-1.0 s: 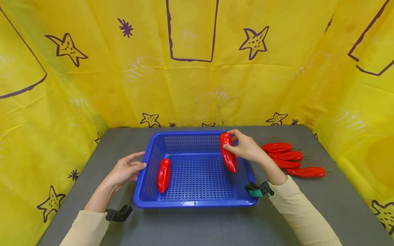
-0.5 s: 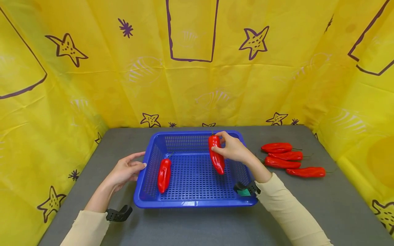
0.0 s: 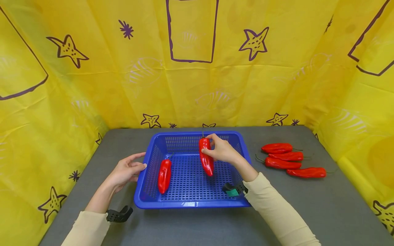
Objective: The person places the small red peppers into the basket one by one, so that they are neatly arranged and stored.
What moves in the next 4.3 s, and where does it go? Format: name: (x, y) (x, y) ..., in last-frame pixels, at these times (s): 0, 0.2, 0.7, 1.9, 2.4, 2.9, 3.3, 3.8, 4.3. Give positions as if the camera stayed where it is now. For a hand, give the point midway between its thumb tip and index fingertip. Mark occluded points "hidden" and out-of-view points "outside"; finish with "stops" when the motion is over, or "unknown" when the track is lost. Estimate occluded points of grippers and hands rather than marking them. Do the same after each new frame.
small red pepper: (206, 156) (202, 158) (193, 161) (181, 169) (180, 172) (177, 174) stops
right hand: (202, 146) (197, 147) (187, 151) (176, 160) (176, 163) (174, 165) (173, 165) (174, 164) (178, 160)

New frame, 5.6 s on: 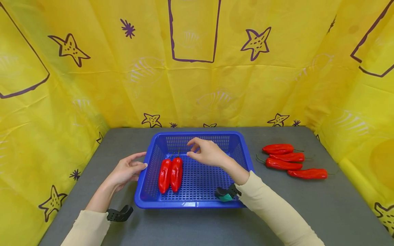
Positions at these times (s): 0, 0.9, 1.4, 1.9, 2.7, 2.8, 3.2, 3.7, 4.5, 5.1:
right hand: (185, 151) (209, 139) (235, 138) (265, 143) (313, 153) (316, 154) (326, 163) (331, 173) (323, 170) (320, 168)

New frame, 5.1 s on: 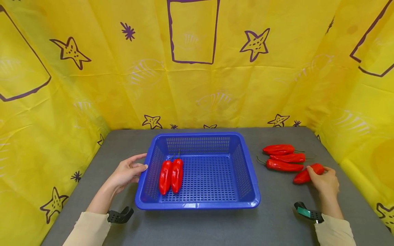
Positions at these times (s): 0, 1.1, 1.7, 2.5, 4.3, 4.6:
small red pepper: (308, 174) (303, 164) (289, 156) (271, 146) (221, 148) (215, 151)
right hand: (320, 168) (311, 156) (294, 145) (273, 134) (218, 136) (212, 139)

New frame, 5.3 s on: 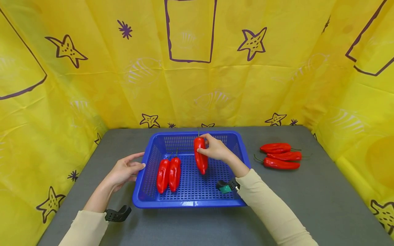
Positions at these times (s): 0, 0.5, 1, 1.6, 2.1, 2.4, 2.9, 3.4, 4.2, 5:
small red pepper: (201, 155) (196, 160) (191, 165) (188, 170) (188, 171) (188, 172) stops
right hand: (197, 144) (192, 150) (187, 155) (184, 160) (185, 161) (184, 162) (183, 164) (184, 164) (184, 163) (190, 155)

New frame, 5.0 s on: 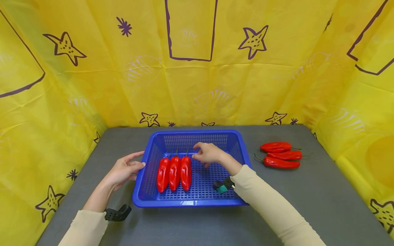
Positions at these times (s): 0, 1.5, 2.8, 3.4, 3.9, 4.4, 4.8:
right hand: (191, 154) (225, 138) (272, 147) (280, 152) (281, 156) (279, 158) (276, 161)

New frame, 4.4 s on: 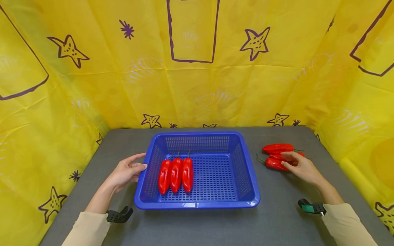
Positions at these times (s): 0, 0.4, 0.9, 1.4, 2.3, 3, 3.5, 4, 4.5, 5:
small red pepper: (282, 165) (281, 165) (279, 165) (276, 166) (275, 168) (275, 168) (275, 169) (275, 168) (274, 160) (268, 151)
right hand: (281, 160) (278, 163) (276, 164) (273, 165) (272, 166) (272, 166) (272, 166) (272, 163) (271, 154) (266, 144)

